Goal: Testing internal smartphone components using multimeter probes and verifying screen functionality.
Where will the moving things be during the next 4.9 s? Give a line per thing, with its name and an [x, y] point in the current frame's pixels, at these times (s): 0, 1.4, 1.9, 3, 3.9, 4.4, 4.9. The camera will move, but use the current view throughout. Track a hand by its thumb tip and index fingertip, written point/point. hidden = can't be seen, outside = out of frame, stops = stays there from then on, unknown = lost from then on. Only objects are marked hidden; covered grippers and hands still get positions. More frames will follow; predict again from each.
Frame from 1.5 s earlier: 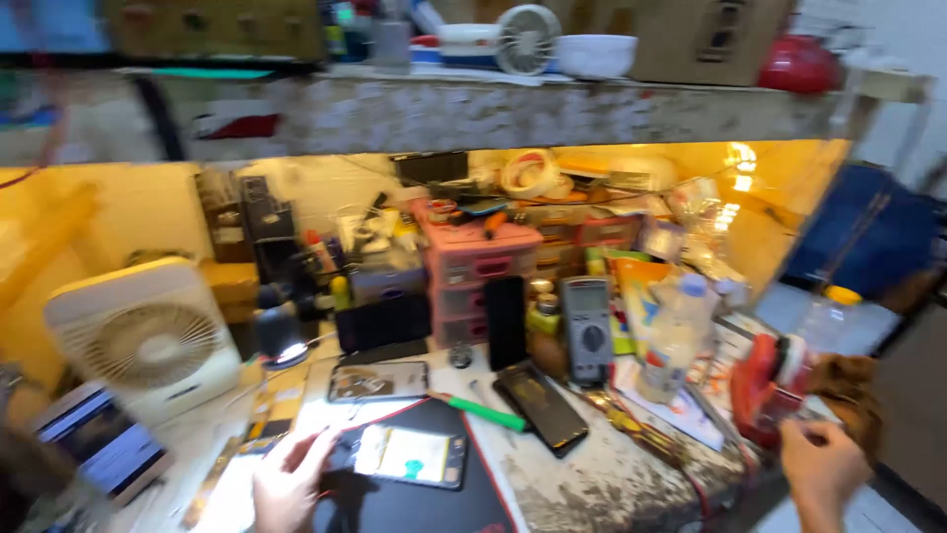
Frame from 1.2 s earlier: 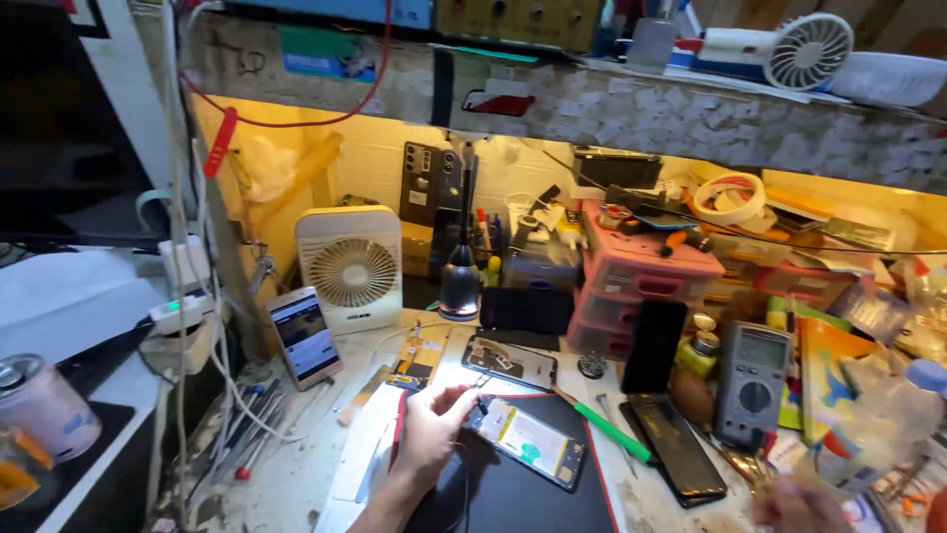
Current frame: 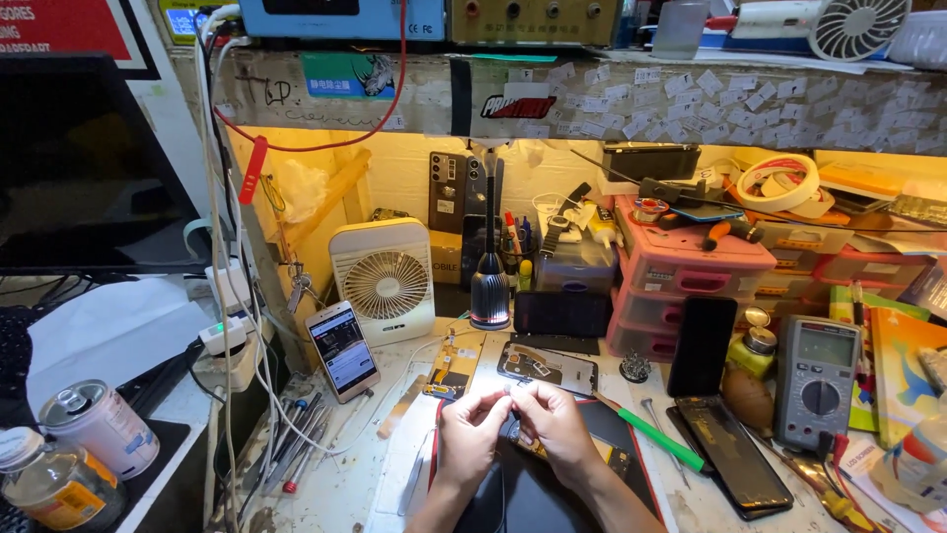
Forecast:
right hand: [512, 391]/[522, 415] [512, 392]/[520, 419] [503, 402]/[505, 421] [504, 405]/[512, 427] [504, 414]/[503, 421] stops

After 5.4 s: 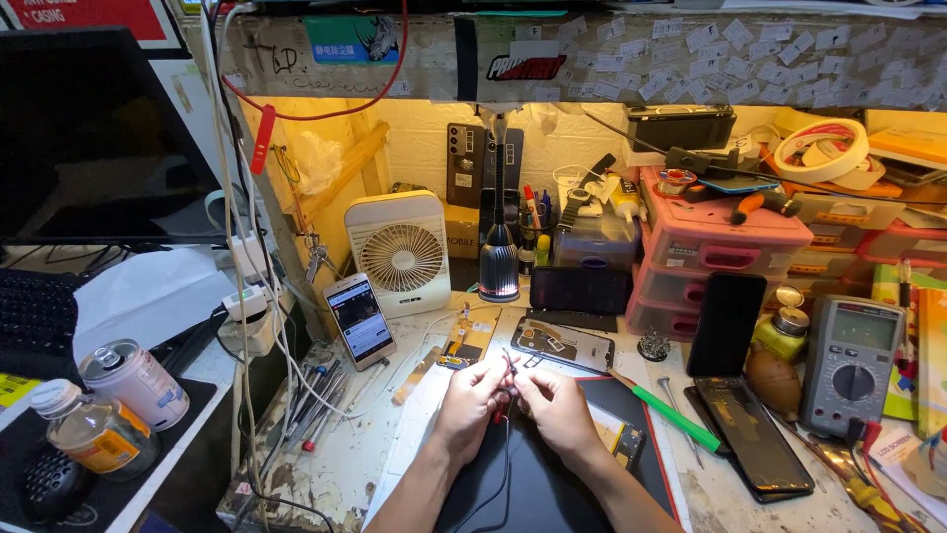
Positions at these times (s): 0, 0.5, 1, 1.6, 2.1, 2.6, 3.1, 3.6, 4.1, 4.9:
left hand: [507, 363]/[524, 360] [511, 371]/[522, 371] [506, 369]/[519, 368] [511, 374]/[518, 374] [505, 378]/[510, 384] [505, 371]/[512, 361] stops
right hand: [516, 378]/[512, 396] [514, 378]/[504, 400] [516, 378]/[508, 399] [512, 382]/[501, 398] [530, 364]/[511, 369] [528, 367]/[527, 375] [521, 376]/[525, 375] stops

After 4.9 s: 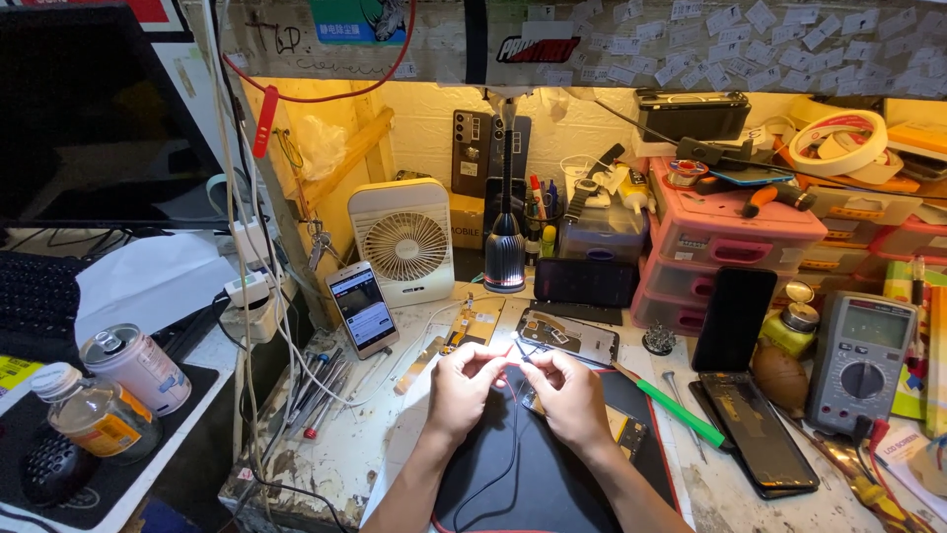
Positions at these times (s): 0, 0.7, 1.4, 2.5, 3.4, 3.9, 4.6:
black test lead with red and black clips: [516, 415] [515, 414] [515, 414] [502, 415] [407, 416] [344, 429] [410, 397]
left hand: [506, 361]/[508, 356] [505, 359]/[507, 355] [511, 364]/[504, 350] [511, 365]/[518, 369] [412, 354]/[414, 352] [319, 352]/[322, 341] [423, 374]/[411, 384]
right hand: [522, 368]/[524, 369] [525, 367]/[523, 373] [521, 372]/[523, 377] [513, 376]/[510, 380] [530, 369]/[527, 367] outside/[413, 528] [349, 512]/[345, 501]

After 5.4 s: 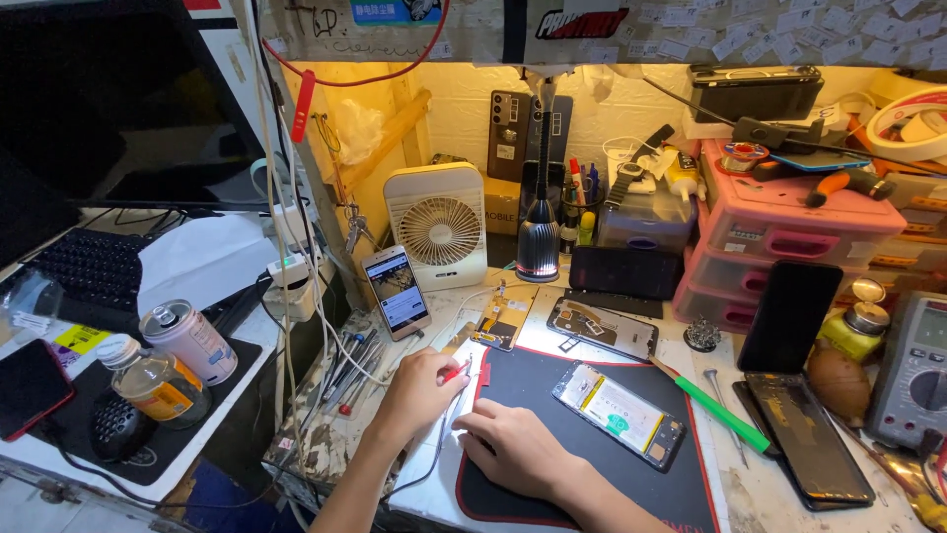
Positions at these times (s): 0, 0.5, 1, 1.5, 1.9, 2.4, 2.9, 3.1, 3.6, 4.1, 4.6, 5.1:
black test lead with red and black clips: [448, 400] [446, 404] [452, 410] [445, 422] [445, 422] [434, 437] [405, 429] [397, 389] [406, 338] [454, 332] [435, 331] [450, 342]
metal tweezers: hidden hidden hidden [483, 368] [510, 360] [505, 359] [507, 359] [508, 360] [495, 431] stops
left hand: [464, 377]/[459, 370] [436, 366]/[441, 361] [430, 361]/[435, 358] [429, 359]/[432, 357] [399, 360]/[408, 352] [431, 495]/[422, 498] [387, 455]/[385, 455] [375, 413]/[374, 415] [371, 244]/[371, 250] [394, 292]/[398, 297] [409, 327]/[413, 333] [434, 348]/[436, 356]
right hand: [463, 438]/[455, 435] [451, 429]/[445, 420] [458, 407]/[464, 412] [487, 404]/[494, 396] [506, 389]/[511, 386] [502, 389]/[508, 387] [501, 390]/[508, 386] [503, 390]/[509, 388] [477, 404]/[475, 405] [464, 379]/[449, 382] [431, 395]/[417, 393] [428, 381]/[427, 377]

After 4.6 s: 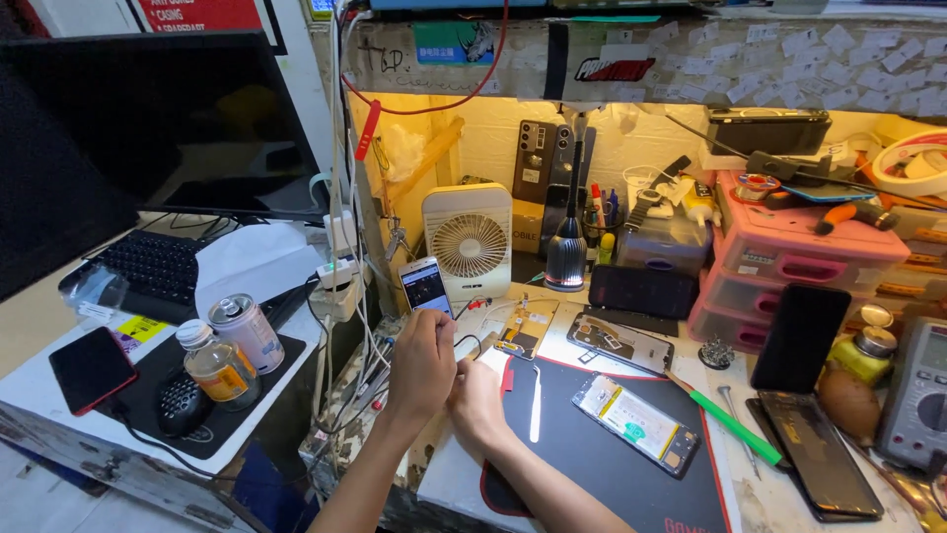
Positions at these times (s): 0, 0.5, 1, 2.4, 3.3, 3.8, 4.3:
black test lead with red and black clips: [468, 333] [479, 345] [493, 399] [527, 436] [519, 437] stops
metal tweezers: [536, 406] [536, 406] [536, 406] [557, 385] [593, 330] [514, 283] [511, 316]
left hand: [447, 325]/[451, 331] [468, 346]/[469, 354] [479, 409]/[478, 412] [518, 420]/[517, 420] [569, 346]/[564, 349] [523, 309]/[513, 327] [485, 354]/[474, 358]
right hand: [461, 393]/[448, 391] [455, 383]/[454, 379] [530, 437]/[528, 437] [564, 404]/[571, 405] [627, 352]/[611, 369] [660, 349]/[658, 351] [706, 345]/[703, 352]

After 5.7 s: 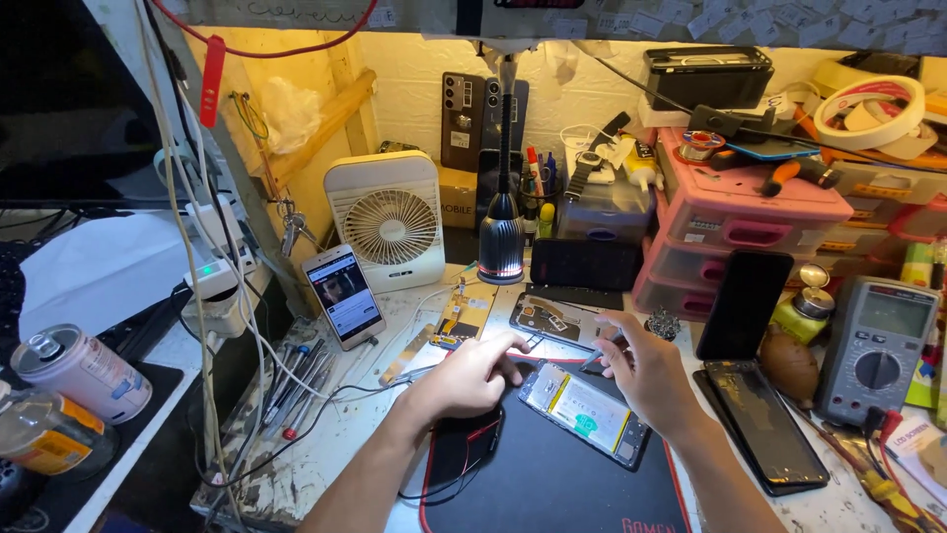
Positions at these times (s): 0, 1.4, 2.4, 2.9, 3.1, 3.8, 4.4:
black test lead with red and black clips: [465, 471] [465, 471] [465, 471] [464, 461] [465, 465] [475, 450] [478, 447]
metal tweezers: [589, 357] [530, 393] [529, 396] [530, 390] [538, 383] [555, 369] [556, 370]
left hand: [498, 375]/[530, 352] [484, 411]/[460, 407] [486, 405]/[465, 412] [491, 418]/[467, 415] [498, 426]/[471, 419] [507, 418]/[488, 411] [506, 417]/[491, 407]
right hand: [601, 345]/[597, 322] [528, 400]/[543, 368] [526, 400]/[532, 368] [525, 393]/[542, 363] [526, 388]/[544, 368] [542, 369]/[565, 358] [544, 371]/[565, 355]

